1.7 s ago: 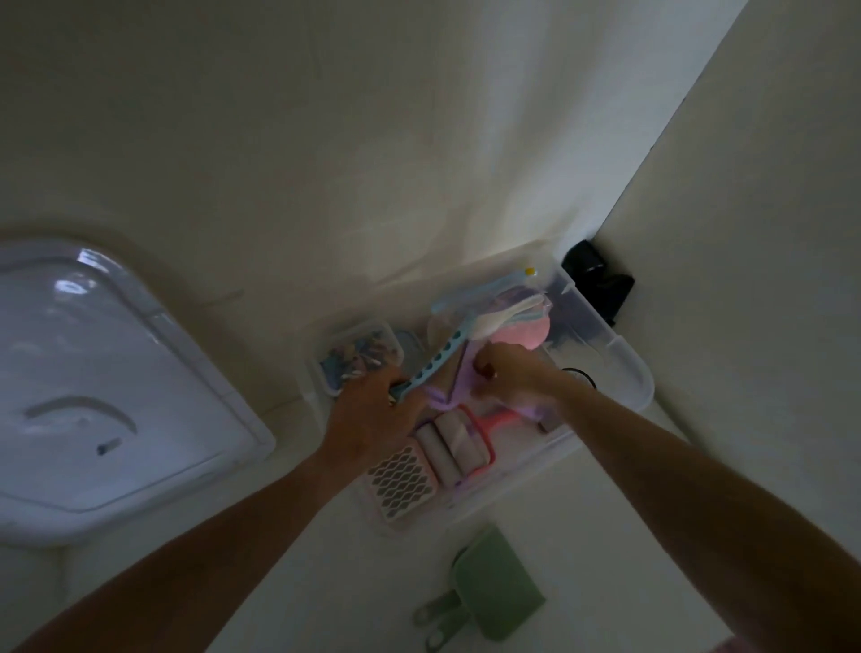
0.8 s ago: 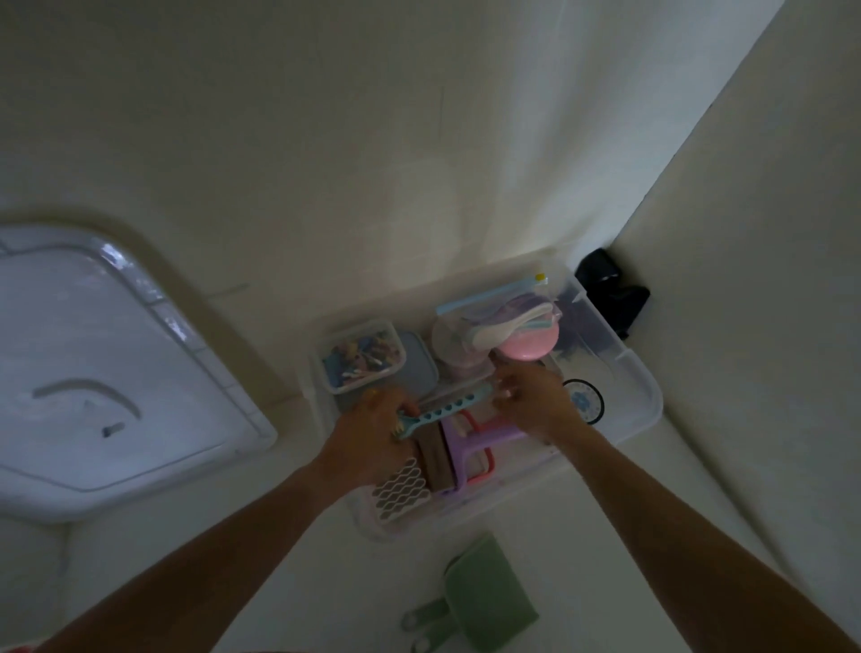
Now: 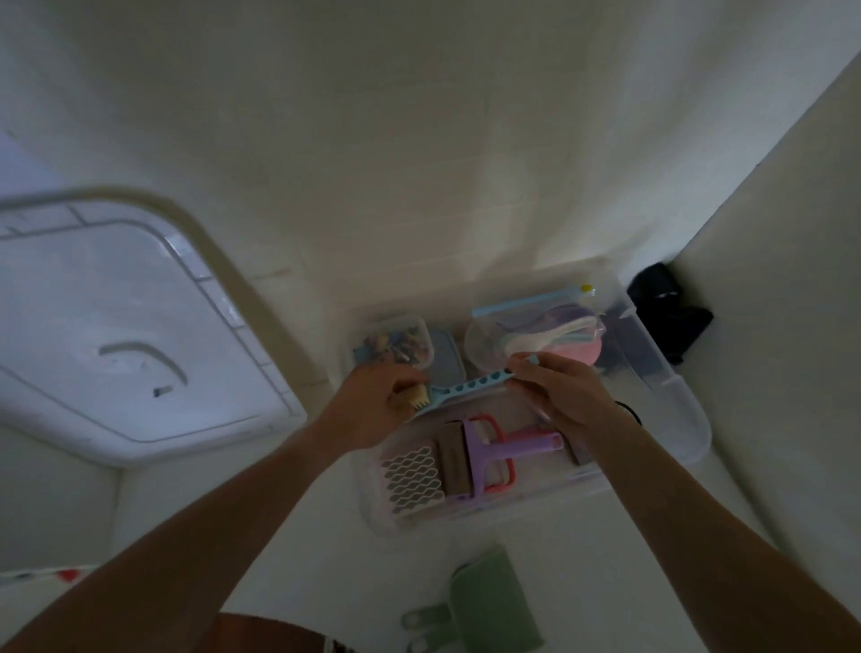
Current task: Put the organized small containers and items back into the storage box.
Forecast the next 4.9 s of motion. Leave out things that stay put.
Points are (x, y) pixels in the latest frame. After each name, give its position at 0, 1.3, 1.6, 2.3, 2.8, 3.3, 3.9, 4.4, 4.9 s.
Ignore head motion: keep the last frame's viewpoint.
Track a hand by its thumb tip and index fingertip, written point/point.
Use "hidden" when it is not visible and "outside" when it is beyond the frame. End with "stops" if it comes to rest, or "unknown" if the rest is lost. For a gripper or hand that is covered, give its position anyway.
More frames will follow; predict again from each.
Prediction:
blue brush with perforated handle: (465, 388) (455, 411) (459, 412) hidden hidden hidden hidden hidden hidden
green mini dustpan: (490, 605) (490, 605) (490, 605) (490, 605) (493, 595) (493, 565) (620, 604) (660, 574) (652, 607)
green mini brush with white bristles: (435, 640) (435, 640) (435, 640) (435, 640) (435, 640) (476, 626) outside outside outside
left hand: (418, 402)/(425, 376) (432, 466)/(419, 431) (413, 440)/(409, 444) (434, 649)/(450, 630) (444, 613)/(451, 592) (469, 614)/(473, 599) (568, 644)/outside (625, 604)/outside (599, 613)/outside
right hand: (509, 365)/(508, 362) (495, 421)/(498, 415) (486, 415)/(487, 404) (523, 625)/(538, 625) (492, 649)/(514, 629) (451, 616)/(444, 627) outside outside (629, 651)/outside

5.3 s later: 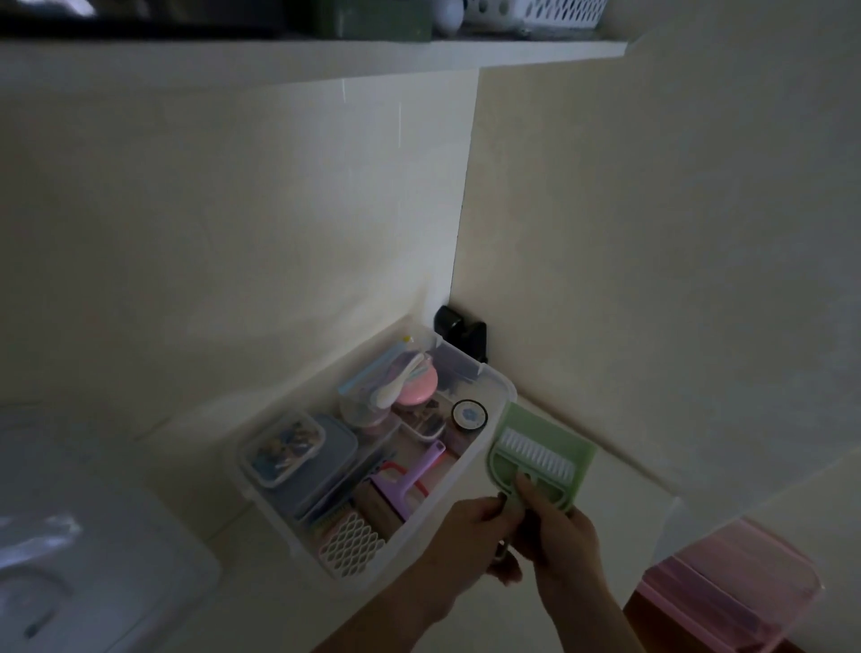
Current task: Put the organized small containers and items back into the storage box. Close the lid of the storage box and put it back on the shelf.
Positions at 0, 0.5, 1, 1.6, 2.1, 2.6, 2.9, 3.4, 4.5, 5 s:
green mini dustpan: (541, 455) (511, 435) (502, 436) (467, 427) (364, 502) (355, 540) (332, 556) stops
green mini brush with white bristles: (534, 466) (504, 443) (499, 443) (467, 435) (376, 495) (360, 532) (345, 545) stops
clear plastic storage box: (373, 447) (373, 447) (373, 447) (373, 447) (373, 447) (373, 447) (394, 430) (392, 451) (394, 502) (394, 502)
translucent box lid with handle: (70, 552) (70, 552) (70, 552) (70, 552) (70, 552) (70, 552) (70, 552) (70, 552) outside outside
left hand: (524, 497)/(534, 528) (497, 484)/(510, 494) (489, 468)/(505, 490) (488, 476)/(493, 496) (286, 547)/(302, 539) (312, 544)/(310, 532) (318, 555)/(309, 535) (273, 587)/(293, 549) outside outside
right hand: (512, 485)/(510, 497) (497, 464)/(485, 470) (487, 464)/(482, 463) (476, 460)/(472, 482) (382, 466)/(393, 473) (366, 500)/(373, 486) (433, 397)/(434, 392) (498, 402)/(485, 381) (24, 473)/(53, 424) outside/(23, 526)

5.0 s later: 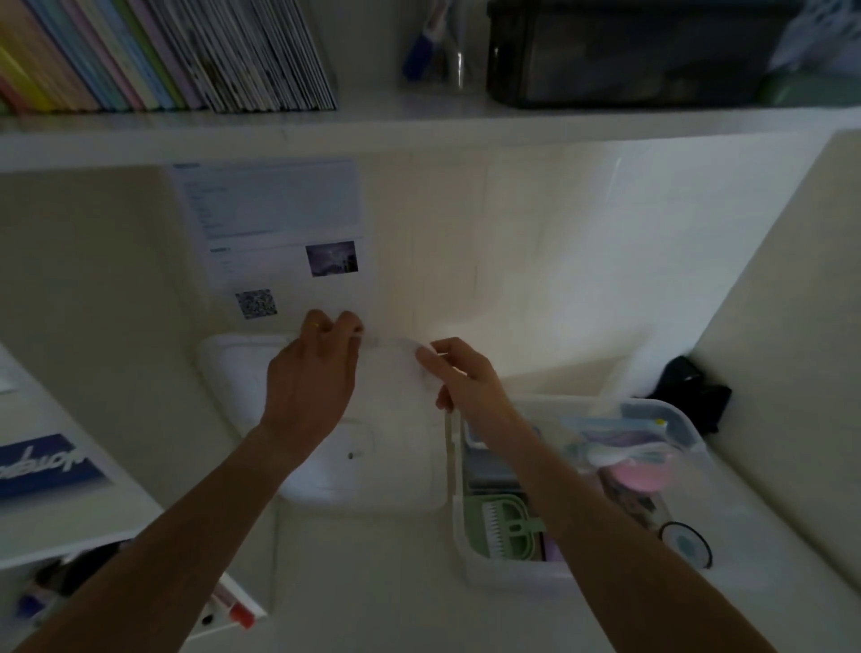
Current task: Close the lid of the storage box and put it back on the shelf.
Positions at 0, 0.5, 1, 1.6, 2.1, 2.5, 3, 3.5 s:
translucent box lid with handle: (343, 424) (450, 359) (558, 440) (610, 476) (598, 483) stops
left hand: (353, 330)/(351, 332) (456, 162)/(448, 167) (372, 332)/(403, 302) (478, 471)/(457, 441) (469, 491)/(453, 467) (487, 451)/(463, 416) (532, 476)/(515, 435) (534, 505)/(521, 470)
right hand: (423, 351)/(424, 365) (508, 415)/(498, 424) (612, 459)/(621, 466) (734, 491)/(749, 473) (724, 492)/(728, 469) (708, 478)/(719, 454) (614, 476)/(624, 439) (629, 508)/(635, 474)

